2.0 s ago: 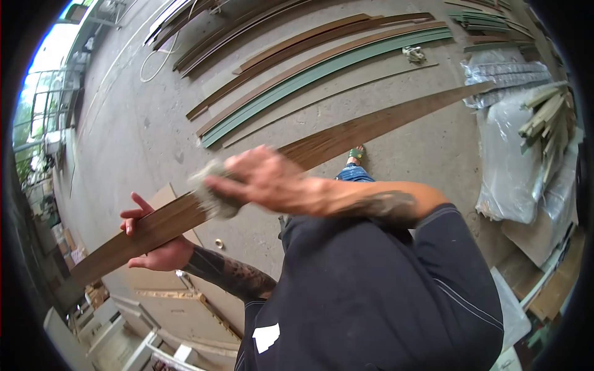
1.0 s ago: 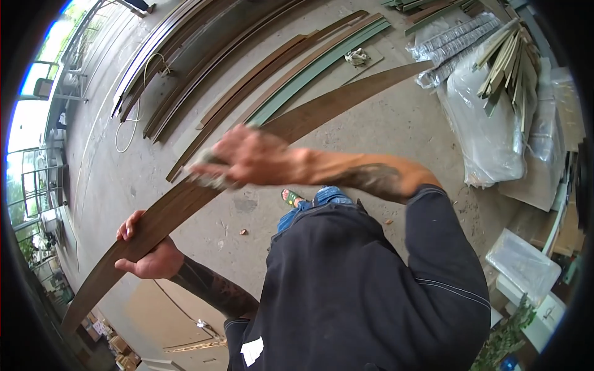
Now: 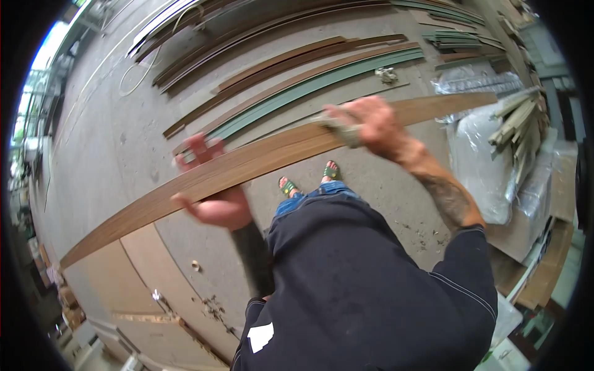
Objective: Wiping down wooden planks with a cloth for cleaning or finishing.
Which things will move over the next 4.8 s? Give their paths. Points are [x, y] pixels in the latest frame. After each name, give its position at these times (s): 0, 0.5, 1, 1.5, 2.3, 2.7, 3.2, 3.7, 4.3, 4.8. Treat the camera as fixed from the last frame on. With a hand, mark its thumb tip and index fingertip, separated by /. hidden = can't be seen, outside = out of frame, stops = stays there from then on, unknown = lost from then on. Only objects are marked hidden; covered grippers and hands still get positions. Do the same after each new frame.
long brown wood-grain plank: [255, 160] [281, 130] [247, 136] [231, 157] [215, 163] [215, 159] [234, 206] [199, 136] [218, 154] [193, 160]
crumpled grey-beige cloth: [342, 130] [347, 91] [355, 98] [445, 142] [319, 140] [340, 143] [436, 193] [357, 124] [361, 148] [361, 148]
left hand: [167, 200]/[174, 160] [151, 178]/[156, 164] [84, 197]/[86, 182] [34, 233]/[34, 210] [35, 152]/[48, 112] unknown
right hand: [346, 125]/[327, 107] [369, 95]/[353, 70] [375, 105]/[370, 85] [442, 147]/[441, 145] [313, 170]/[317, 136] [334, 159]/[341, 140] [447, 200]/[441, 197] [348, 138]/[363, 109] [366, 155]/[374, 142] [357, 166]/[360, 147]

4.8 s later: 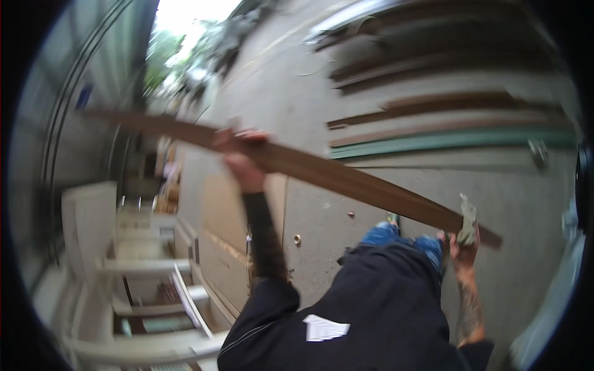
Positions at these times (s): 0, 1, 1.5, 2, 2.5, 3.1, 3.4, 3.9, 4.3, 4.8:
long brown wood-grain plank: [311, 169] [282, 171] [234, 179] [244, 190] [291, 183] [302, 193] [283, 197] [239, 207] [224, 214] [236, 216]
crumpled grey-beige cloth: [467, 223] [327, 164] [367, 148] [364, 131] [345, 145] [362, 157] [364, 160] [299, 175] [212, 217] [182, 206]
left hand: [214, 143]/[229, 129] [231, 178]/[236, 165] [203, 194]/[205, 174] [209, 210]/[210, 190] [203, 234]/[212, 221] [207, 240]/[215, 223] [206, 228]/[213, 211] [219, 219]/[223, 201] [233, 210]/[239, 195] [248, 203]/[253, 188]
right hand: [456, 238]/[466, 221] [335, 165]/[332, 157] [370, 150]/[364, 141] [369, 131]/[361, 125] [350, 147]/[340, 140] [367, 163]/[358, 154] [373, 165]/[366, 155] [307, 193]/[297, 173] [216, 226]/[207, 210] [179, 206]/[177, 202]

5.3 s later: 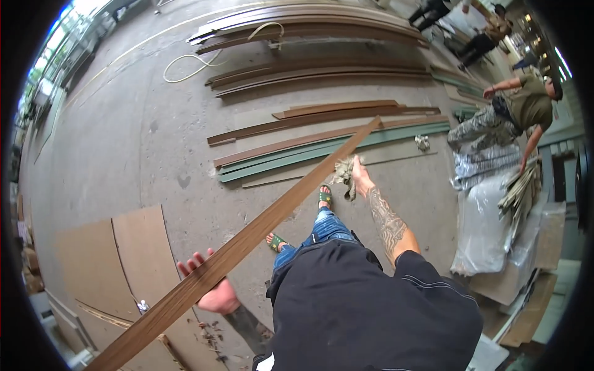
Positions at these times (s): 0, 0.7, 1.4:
long brown wood-grain plank: [246, 239] [289, 179] [301, 131]
crumpled grey-beige cloth: [345, 174] [352, 165] [382, 128]
left hand: [182, 283]/[180, 263] [158, 235]/[160, 221] [239, 136]/[254, 128]
right hand: [350, 154]/[337, 162] [353, 148]/[352, 152] [378, 123]/[376, 124]

